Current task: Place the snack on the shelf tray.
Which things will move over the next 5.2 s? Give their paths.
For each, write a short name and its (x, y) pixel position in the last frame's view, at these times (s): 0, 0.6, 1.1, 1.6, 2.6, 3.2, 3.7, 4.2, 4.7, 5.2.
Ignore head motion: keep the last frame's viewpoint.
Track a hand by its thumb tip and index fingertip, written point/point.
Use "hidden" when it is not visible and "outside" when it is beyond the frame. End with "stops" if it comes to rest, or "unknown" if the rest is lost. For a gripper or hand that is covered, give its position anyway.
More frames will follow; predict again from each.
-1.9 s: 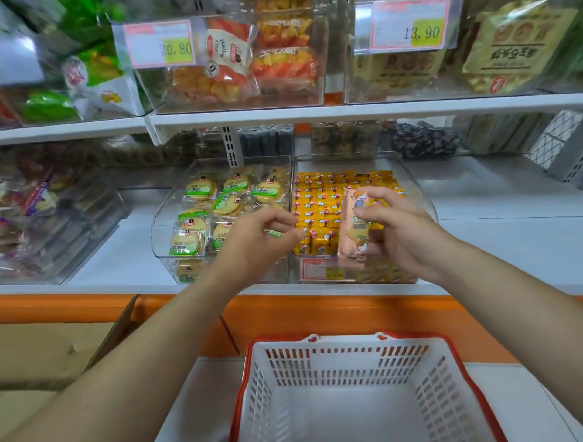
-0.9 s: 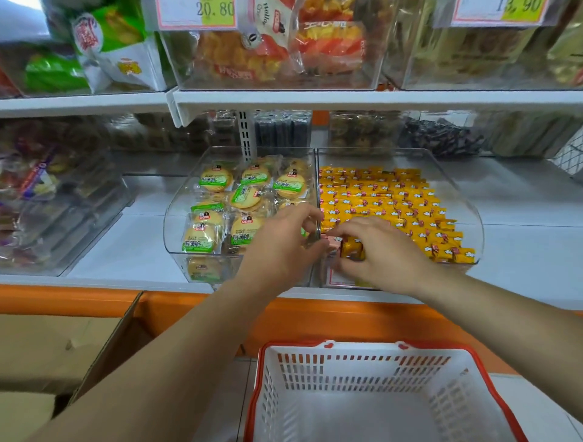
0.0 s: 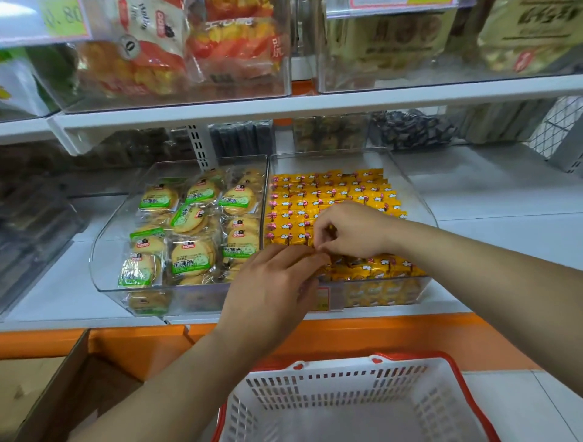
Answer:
left hand: (312, 281)/(323, 257) (321, 265)/(328, 256) (289, 263)/(294, 245) (300, 232)/(300, 228) (300, 243)/(298, 243) (306, 259)/(294, 261) (273, 249)/(278, 252) (288, 238)/(287, 244) (283, 235)/(283, 238) (279, 219)/(275, 226)
right hand: (317, 247)/(317, 252) (314, 227)/(317, 231) (315, 243)/(316, 250) (306, 275)/(299, 262) (298, 267)/(299, 270) (315, 290)/(310, 250) (273, 268)/(275, 251) (284, 273)/(284, 255) (277, 259)/(282, 260) (278, 258)/(286, 263)

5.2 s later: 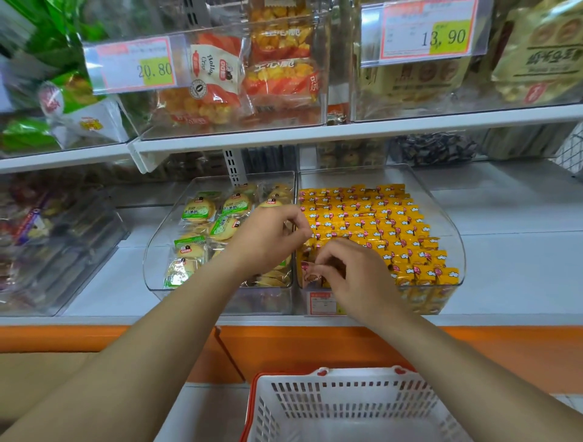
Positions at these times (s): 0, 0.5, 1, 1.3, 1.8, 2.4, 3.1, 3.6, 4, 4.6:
left hand: (310, 230)/(307, 236) (314, 240)/(311, 244) (312, 239)/(310, 240) (313, 240)/(311, 239) (322, 261)/(312, 260) (364, 283)/(342, 247) (360, 241)/(346, 220) (352, 200)/(342, 188) (349, 206)/(344, 191) (351, 206)/(343, 192)
right hand: (310, 265)/(317, 270) (310, 281)/(306, 268) (309, 269)/(307, 270) (308, 272)/(307, 275) (347, 262)/(345, 242) (367, 251)/(366, 222) (367, 236)/(370, 216) (358, 196)/(361, 180) (359, 202)/(358, 190) (358, 203)/(363, 190)

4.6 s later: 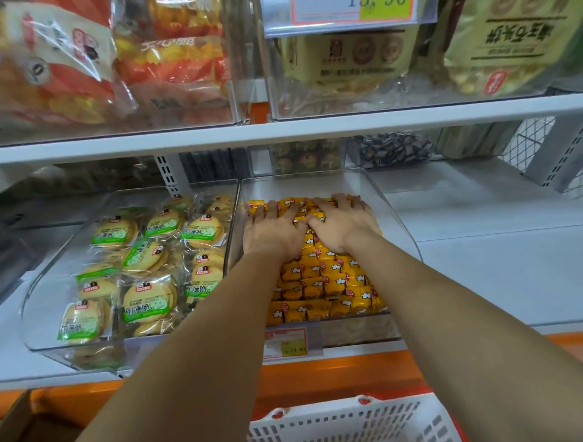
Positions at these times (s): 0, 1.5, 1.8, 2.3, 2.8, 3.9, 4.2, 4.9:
left hand: (302, 216)/(294, 199) (318, 291)/(312, 254) (316, 274)/(312, 241) (325, 338)/(319, 289) (322, 302)/(320, 265) (314, 274)/(307, 242) (313, 281)/(297, 242) (311, 333)/(303, 288)
right hand: (310, 212)/(316, 197) (330, 284)/(327, 249) (326, 271)/(325, 239) (341, 316)/(334, 269) (331, 301)/(327, 260) (326, 277)/(325, 245) (328, 280)/(333, 244) (343, 335)/(338, 289)

